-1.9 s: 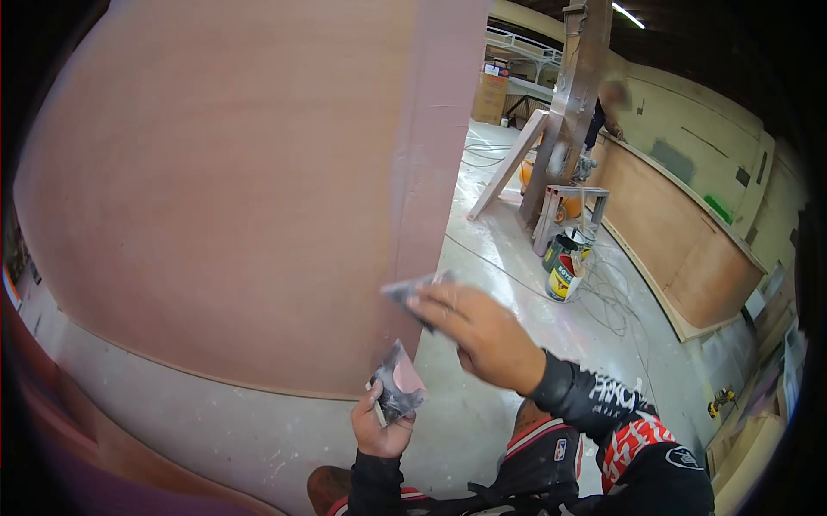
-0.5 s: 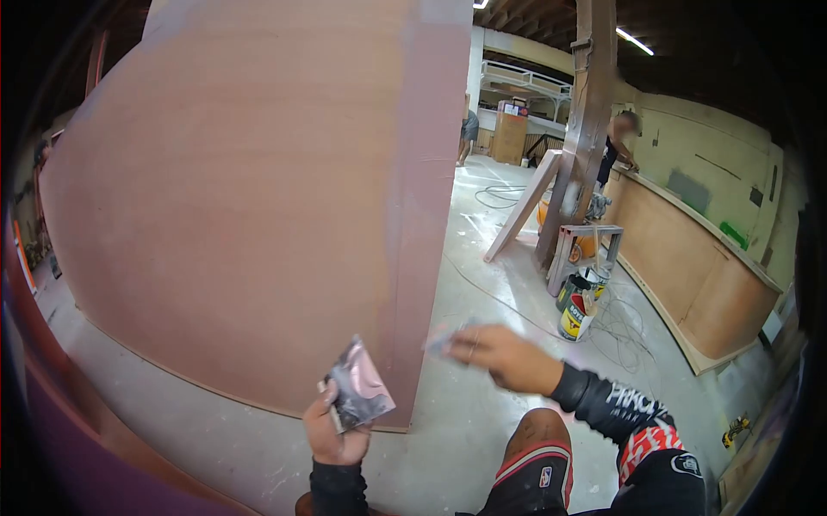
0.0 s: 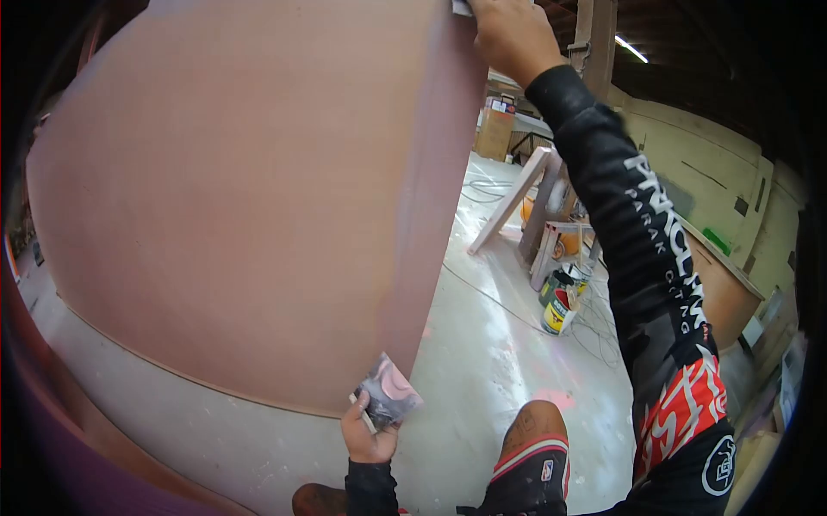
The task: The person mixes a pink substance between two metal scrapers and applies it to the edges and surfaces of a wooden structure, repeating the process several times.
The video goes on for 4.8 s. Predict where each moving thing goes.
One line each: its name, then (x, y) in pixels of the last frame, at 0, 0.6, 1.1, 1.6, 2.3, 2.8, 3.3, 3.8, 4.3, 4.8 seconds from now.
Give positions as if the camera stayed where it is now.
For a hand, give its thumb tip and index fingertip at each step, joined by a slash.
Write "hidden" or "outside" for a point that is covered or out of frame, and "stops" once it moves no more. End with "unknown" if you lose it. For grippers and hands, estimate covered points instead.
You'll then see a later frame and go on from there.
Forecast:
metal scraper: (386, 393) (390, 372) (393, 365) (368, 372) (382, 346) (445, 359) (413, 405) (415, 412) (403, 410) (415, 368)
metal scraper: (463, 6) (462, 176) (427, 285) (525, 195) (483, 345) (479, 362) (560, 4) outside (493, 38) (470, 355)
left hand: (362, 392)/(369, 381) (361, 373)/(371, 360) (365, 365)/(375, 351) (340, 369)/(353, 350) (358, 358)/(361, 340) (438, 404)/(459, 360) (401, 410)/(403, 401) (397, 410)/(404, 415) (383, 408)/(393, 402) (385, 358)/(401, 345)
right hand: (486, 16)/outside (466, 201)/(450, 162) (465, 317)/(433, 276) (528, 228)/(523, 190) (499, 364)/(471, 349) (499, 339)/(472, 336) (589, 41)/(580, 23) outside (523, 60)/(484, 30) (517, 380)/(473, 372)

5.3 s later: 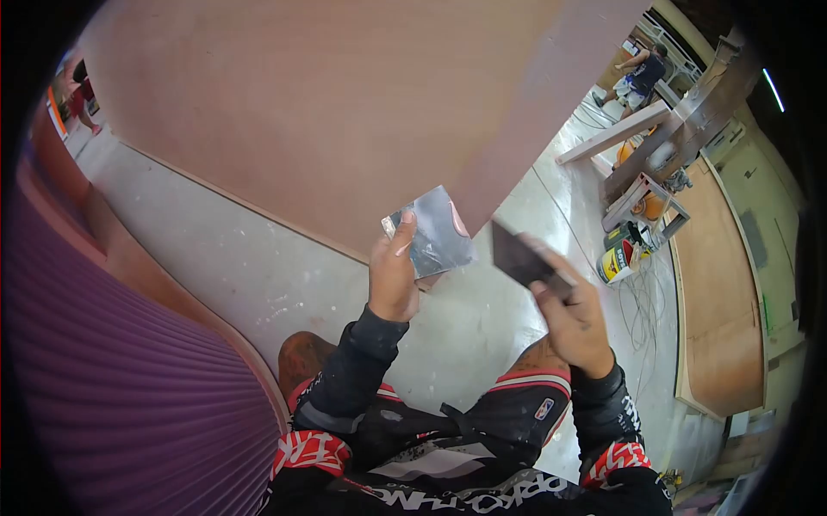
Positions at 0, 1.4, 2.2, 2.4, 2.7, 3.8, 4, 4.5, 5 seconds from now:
metal scraper: (433, 233) (419, 258) (417, 263) (416, 261) (420, 261) (433, 265) (431, 266) (429, 258) (446, 256)
metal scraper: (523, 259) (547, 224) hidden outside (591, 17) hidden hidden (614, 31) (499, 283)
left hand: (405, 215)/(427, 213) (386, 250)/(404, 234) (390, 254)/(402, 245) (391, 253)/(403, 244) (391, 252)/(405, 243) (406, 254)/(418, 247) (407, 255)/(418, 247) (404, 251)/(415, 244) (421, 250)/(437, 238)
right hand: (545, 293)/(526, 241) (576, 262)/(552, 221) unknown

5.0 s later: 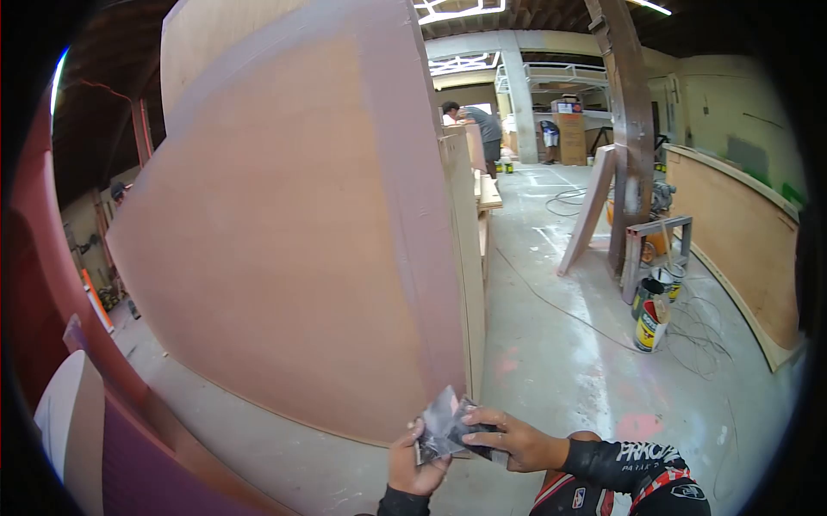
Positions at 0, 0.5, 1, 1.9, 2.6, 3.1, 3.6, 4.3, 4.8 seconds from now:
metal scraper: (437, 426) (446, 439) (457, 461) (474, 439) (436, 426) (457, 441) (468, 430) (466, 434) (423, 428)
metal scraper: (476, 432) (451, 12) (438, 0) (452, 101) (513, 164) (439, 51) (517, 302) (474, 153) (503, 289)
left hand: (414, 427)/(425, 414) (419, 448)/(427, 435) (435, 471)/(443, 455) (450, 451)/(458, 435) (405, 436)/(415, 420) (431, 449)/(437, 437) (440, 439)/(448, 424) (439, 440)/(447, 428) (393, 432)/(401, 410)
right hand: (501, 446)/(464, 434) (489, 40)/(464, 7) (448, 8)/outside (470, 117)/(456, 101) (535, 194)/(521, 163) (457, 68)/(434, 35) (549, 312)/(529, 299) (494, 166)/(473, 143) (534, 294)/(508, 288)

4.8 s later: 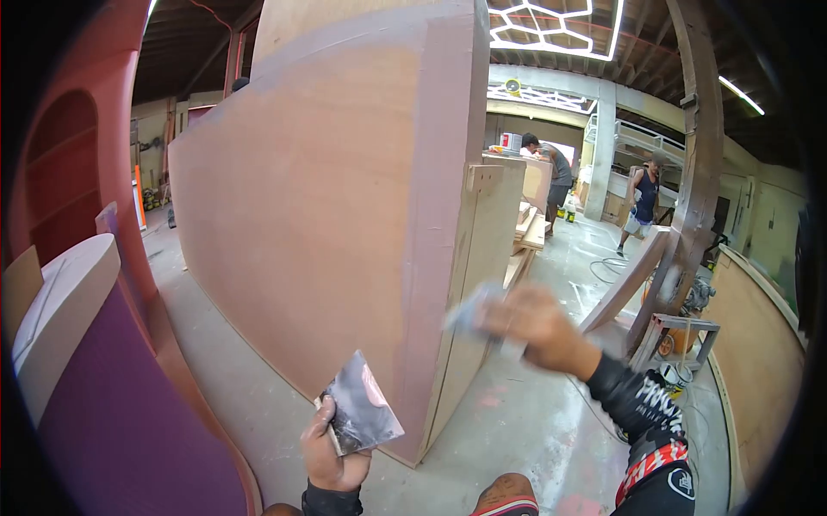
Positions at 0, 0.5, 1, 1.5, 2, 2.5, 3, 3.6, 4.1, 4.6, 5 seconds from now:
metal scraper: (359, 406) (342, 414) (390, 448) (330, 286) outside (268, 19) outside (236, 130) (238, 112) (272, 72) (264, 44)
metal scraper: (481, 317) (461, 413) (464, 434) (421, 345) (500, 3) outside outside outside outside (424, 11) outside
left hand: (332, 398)/(348, 383) (325, 430)/(327, 406) (381, 468)/(389, 448) (299, 266)/(336, 271) outside (239, 30)/(278, 23) outside (186, 119)/(241, 162) (197, 103)/(238, 144) (236, 82)/(265, 86) (246, 51)/(275, 49)
right hand: (510, 334)/(483, 318) (490, 404)/(479, 392) (483, 442)/(467, 423) (455, 390)/(403, 355) (558, 6)/(506, 12) outside outside outside outside (455, 11)/(425, 1) outside

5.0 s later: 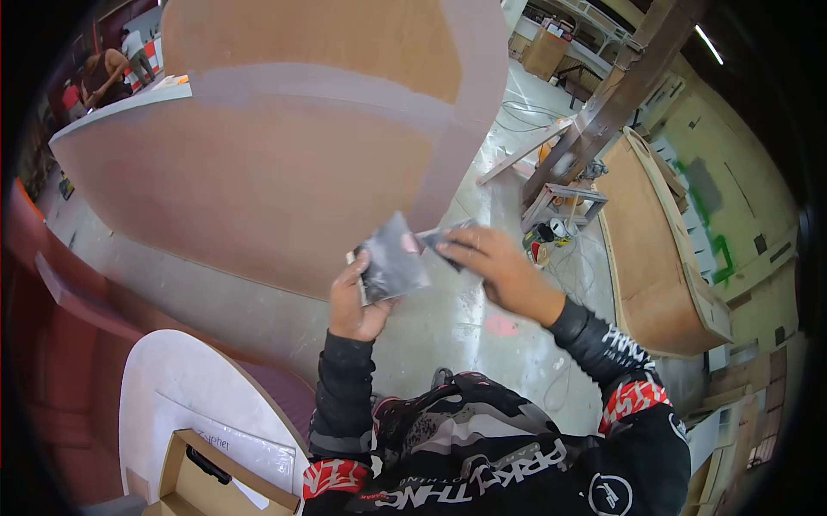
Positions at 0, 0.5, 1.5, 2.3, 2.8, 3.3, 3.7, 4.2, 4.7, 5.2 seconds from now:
metal scraper: (390, 261) (386, 294) (404, 269) (469, 240) (499, 230) (504, 269) (492, 296) (534, 329) (512, 326) (553, 215)
metal scraper: (451, 245) (487, 107) (462, 277) (509, 181) (517, 243) (561, 211) (524, 279) (533, 311) (548, 314) (533, 226)
left hand: (363, 253)/(379, 240) (356, 294)/(369, 278) (380, 263)/(391, 250) (453, 243)/(456, 229) (513, 252)/(479, 232) (518, 282)/(506, 266) (483, 296)/(484, 285) (542, 353)/(552, 340) (500, 333)/(501, 321) (558, 232)/(562, 216)
right hand: (485, 267)/(446, 244) (490, 128)/(471, 96) (489, 295)/(464, 276) (523, 192)/(515, 176) (524, 239)/(513, 236) (575, 214)/(560, 207) (538, 295)/(534, 287) (549, 301)/(526, 311) (556, 327)/(556, 330) (542, 227)/(530, 226)

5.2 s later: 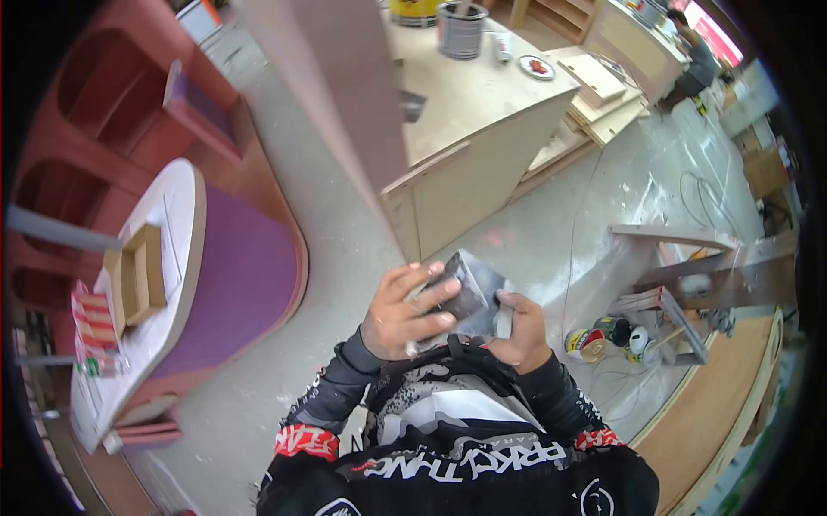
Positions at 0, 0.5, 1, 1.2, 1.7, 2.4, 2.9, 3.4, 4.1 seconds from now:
metal scraper: (448, 294) (424, 292) (406, 304) (414, 286) (456, 228) (437, 252) (465, 204) (469, 240) (446, 246)
metal scraper: (483, 294) (559, 135) (531, 126) (510, 134) (503, 213) (526, 126) (531, 235) (554, 154) (536, 138)
left hand: (435, 322)/(452, 307) (420, 311)/(436, 283) (408, 312)/(399, 299) (413, 292)/(402, 278) (441, 218)/(451, 213) (421, 245)/(428, 239) (446, 199)/(461, 196) (455, 256)/(478, 233) (444, 254)/(438, 241)
right hand: (494, 306)/(483, 290) (561, 147)/(558, 139) (525, 135)/(537, 116) (503, 142)/(520, 125) (523, 244)/(520, 209) (521, 145)/(534, 119) (533, 253)/(526, 223) (556, 167)/(555, 157) (537, 152)/(541, 129)

